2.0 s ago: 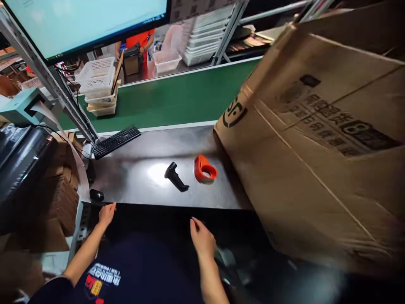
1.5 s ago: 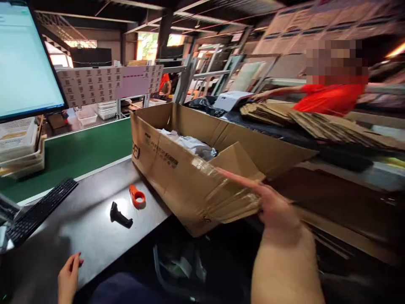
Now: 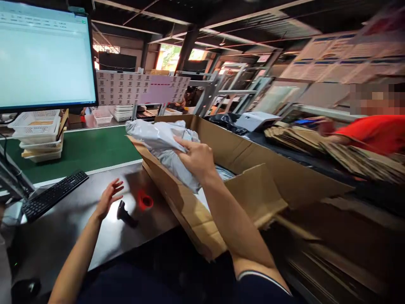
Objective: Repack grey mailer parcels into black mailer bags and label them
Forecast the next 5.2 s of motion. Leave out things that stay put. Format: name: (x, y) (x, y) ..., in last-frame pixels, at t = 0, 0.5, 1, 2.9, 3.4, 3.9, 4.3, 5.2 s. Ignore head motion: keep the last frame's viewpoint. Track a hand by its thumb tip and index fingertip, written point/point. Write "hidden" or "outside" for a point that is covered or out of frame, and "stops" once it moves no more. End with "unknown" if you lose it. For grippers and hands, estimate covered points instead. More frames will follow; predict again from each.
large open cardboard box: (209, 186) (209, 186) (209, 186) (177, 170) (174, 180) (238, 219) stops
grey mailer parcel: (158, 137) (88, 221) (94, 224) (152, 247) (152, 247) hidden hidden hidden
left hand: (111, 184)/(119, 179) (69, 236)/(68, 236) (88, 234)/(87, 224) (277, 243)/(260, 212) (271, 239)/(263, 218) outside outside outside
right hand: (176, 149)/(174, 138) (117, 261)/(109, 244) (91, 232)/(99, 217) outside outside unknown

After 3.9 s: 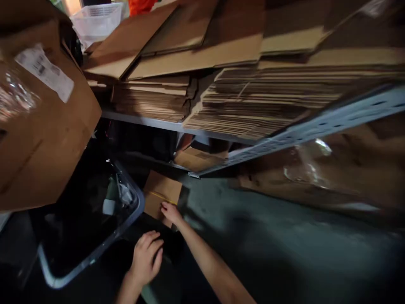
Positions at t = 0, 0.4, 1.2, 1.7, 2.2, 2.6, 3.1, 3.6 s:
left hand: (158, 248)/(164, 238) (163, 191)/(158, 181) stops

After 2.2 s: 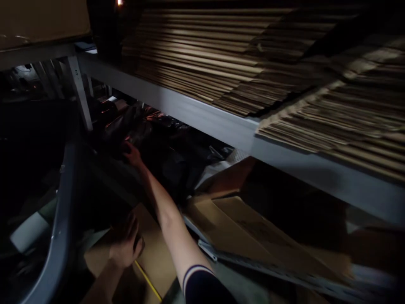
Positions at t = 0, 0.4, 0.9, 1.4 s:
right hand: (127, 154)/(127, 142) (161, 166)/(176, 161) (181, 158)/(183, 155) (187, 169)/(192, 170)

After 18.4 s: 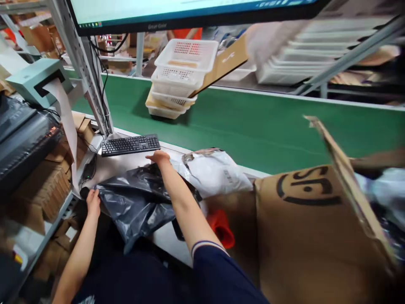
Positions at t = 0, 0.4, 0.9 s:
black mailer bag: (136, 201) (134, 204) (121, 197)
left hand: (100, 186)/(96, 193) (92, 199)/(87, 205) (71, 179)/(72, 184)

